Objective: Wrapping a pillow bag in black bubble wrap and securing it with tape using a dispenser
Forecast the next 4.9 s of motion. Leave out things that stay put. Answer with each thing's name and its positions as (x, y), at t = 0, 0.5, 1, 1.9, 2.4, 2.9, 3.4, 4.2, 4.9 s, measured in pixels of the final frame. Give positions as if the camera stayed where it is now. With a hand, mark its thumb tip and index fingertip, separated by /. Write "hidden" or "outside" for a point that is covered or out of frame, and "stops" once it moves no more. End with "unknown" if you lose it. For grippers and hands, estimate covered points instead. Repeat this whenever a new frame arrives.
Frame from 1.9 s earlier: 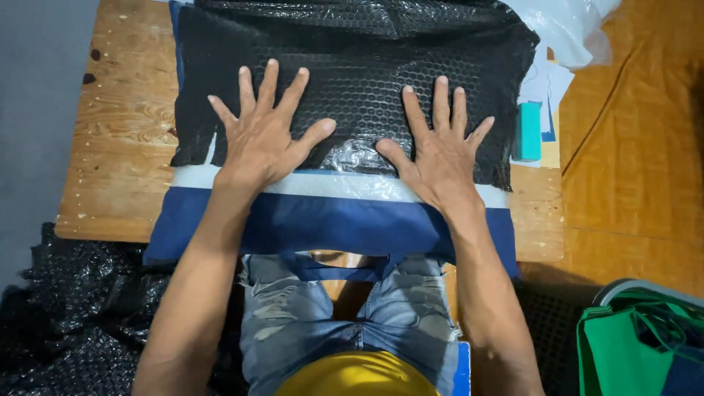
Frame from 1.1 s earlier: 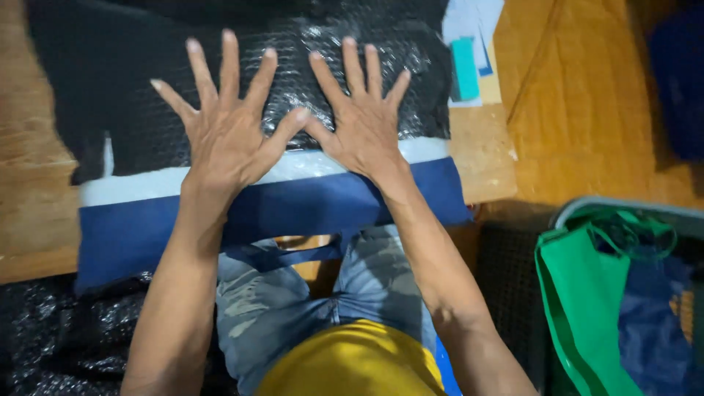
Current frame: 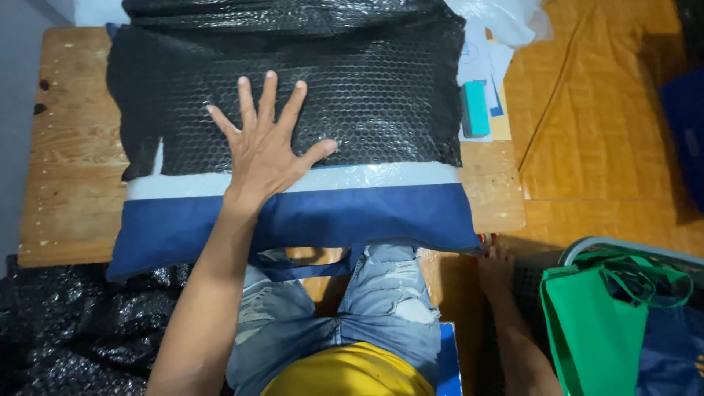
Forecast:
orange tape dispenser: (487, 240) (478, 251) (439, 273) (388, 348) (339, 334) (348, 313) (350, 314) (311, 341) (314, 328)
left hand: (334, 147)/(300, 88) (335, 150)/(302, 91) (336, 152)/(302, 92) (390, 299)/(387, 237) (364, 270)/(370, 255) (338, 262)/(356, 262) (345, 291)/(366, 271) (299, 249)/(302, 222) (334, 287)/(341, 267)
right hand: (481, 257)/(483, 247) (475, 260)/(472, 254) (446, 274)/(447, 270) (457, 296)/(432, 272) (362, 333)/(368, 287) (365, 314)/(380, 285) (362, 321)/(375, 282) (367, 347)/(369, 301) (350, 327)/(371, 278)

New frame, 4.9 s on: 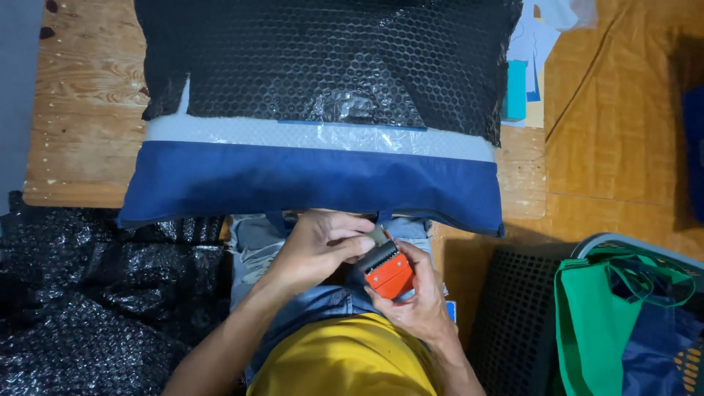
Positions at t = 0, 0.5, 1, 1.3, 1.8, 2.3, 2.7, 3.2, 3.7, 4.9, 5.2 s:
orange tape dispenser: (385, 267) (371, 272) (367, 270) (364, 271) (368, 274) (368, 269) (368, 275) (371, 271) (368, 280) (368, 273) (365, 272)
left hand: (365, 248)/(371, 230) (350, 249)/(354, 225) (340, 243)/(344, 220) (338, 240)/(344, 219) (342, 242)/(346, 226) (341, 241)/(345, 228) (329, 225)/(336, 215) (346, 226)/(347, 201) (338, 229)/(342, 206) (337, 219)/(345, 196) (332, 219)/(335, 198)
right hand: (371, 290)/(398, 244) (358, 292)/(382, 249) (359, 291)/(373, 246) (361, 291)/(371, 248) (356, 301)/(377, 274) (357, 291)/(378, 274) (358, 298)/(379, 277) (357, 296)/(380, 274) (360, 297)/(380, 278) (359, 294)/(380, 276) (355, 297)/(373, 277)

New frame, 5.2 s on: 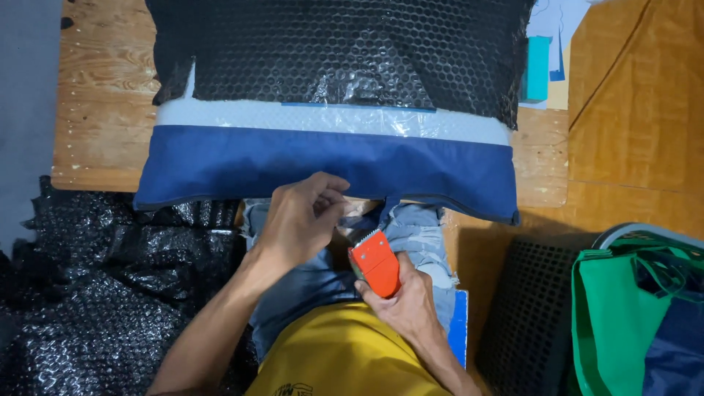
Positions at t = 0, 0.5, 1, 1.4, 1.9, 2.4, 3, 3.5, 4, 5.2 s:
orange tape dispenser: (375, 262) (379, 253) (398, 249) (456, 262) (593, 216) (550, 150) (544, 159) stops
strip of clear tape: hidden hidden hidden hidden hidden (398, 195) (387, 168) (373, 156) (355, 100) (349, 101)
left hand: (342, 207)/(345, 186) (369, 230)/(375, 212) (416, 276)/(426, 270) (478, 348)/(491, 343) (439, 246)/(442, 223) (357, 183)/(367, 164) (339, 163)/(351, 136) (342, 161)/(333, 130) (336, 107)/(319, 65) (344, 111)/(325, 71)
right hand: (365, 286)/(383, 267) (371, 272)/(392, 263) (398, 279)/(417, 266) (456, 283)/(460, 293) (552, 216)/(591, 244) (516, 159)/(547, 158) (411, 178)/(420, 152) (394, 147)/(390, 151) (376, 105)/(412, 78) (345, 137)/(353, 88)

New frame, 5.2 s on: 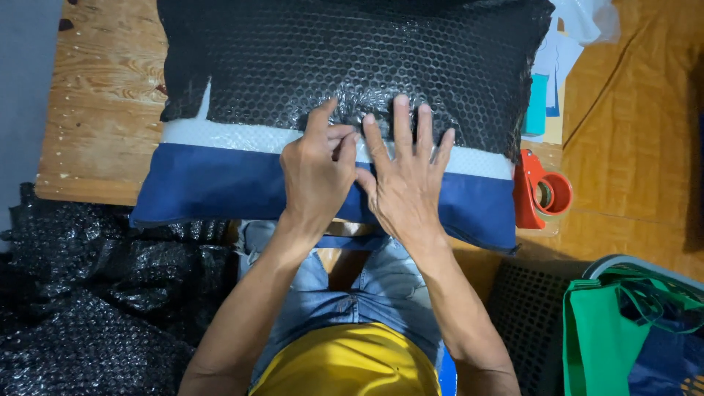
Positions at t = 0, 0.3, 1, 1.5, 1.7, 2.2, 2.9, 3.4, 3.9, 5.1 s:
left hand: (353, 139)/(337, 101) (353, 141)/(331, 95) (348, 143)/(311, 94) (340, 121)/(298, 103) (341, 115)/(302, 109) (340, 129)/(304, 109) (345, 126)/(302, 109) (337, 135)/(301, 112) (341, 143)/(303, 116) (354, 170)/(344, 115)
right hand: (354, 166)/(364, 118) (346, 174)/(365, 120) (341, 173)/(358, 122) (344, 155)/(375, 108) (342, 131)/(389, 86) (342, 141)/(388, 92) (358, 168)/(385, 123) (349, 140)/(405, 90) (375, 143)/(427, 93) (350, 191)/(385, 128)

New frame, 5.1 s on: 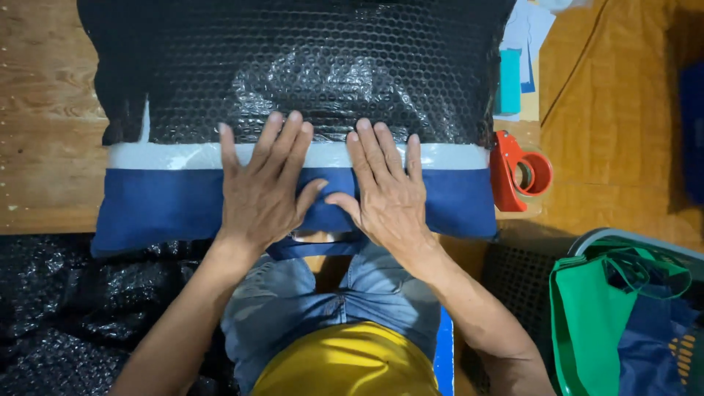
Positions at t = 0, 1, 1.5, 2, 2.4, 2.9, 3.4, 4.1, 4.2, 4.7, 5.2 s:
orange tape dispenser: (519, 172) (519, 172) (519, 172) (515, 153) (521, 171) (472, 293) (406, 286) (379, 288) (377, 285) stops
left hand: (325, 179)/(309, 124) (184, 103)/(142, 53) (219, 105)/(158, 61) (203, 99)/(143, 60) (302, 161)/(275, 111) (448, 249)/(458, 255) (386, 246)/(387, 250) (357, 237)/(358, 243) (353, 231)/(354, 231) (351, 220)/(348, 216) (348, 225)/(345, 220)
right hand: (323, 201)/(353, 133) (440, 130)/(484, 85) (427, 130)/(472, 105) (508, 147)/(527, 138) (504, 186)/(542, 169) (438, 325)/(481, 269) (381, 311)/(414, 262) (363, 308)/(388, 264) (360, 306)/(389, 262) stops

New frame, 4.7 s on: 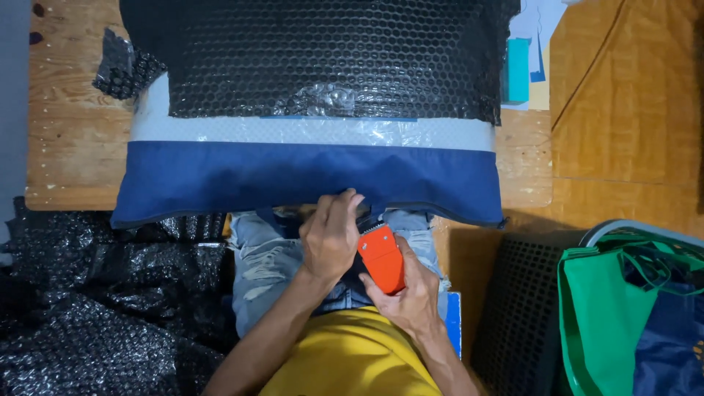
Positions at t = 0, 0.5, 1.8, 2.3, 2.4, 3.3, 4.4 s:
orange tape dispenser: (381, 256) (379, 258) (402, 265) (518, 229) (577, 215) (571, 156) (571, 156)
strip of clear tape: hidden hidden hidden (523, 331) (494, 255) (462, 203) (539, 140)
left hand: (355, 196)/(352, 192) (352, 201)/(349, 195) (403, 263)/(400, 243) (519, 357)/(527, 343) (492, 298)/(499, 278) (418, 206)/(457, 179) (486, 122)/(491, 109)
right hand: (366, 279)/(397, 235) (366, 282)/(394, 237) (380, 281)/(402, 237) (478, 238)/(523, 215) (522, 223)/(569, 211) (498, 205)/(475, 190) (568, 143)/(571, 136)

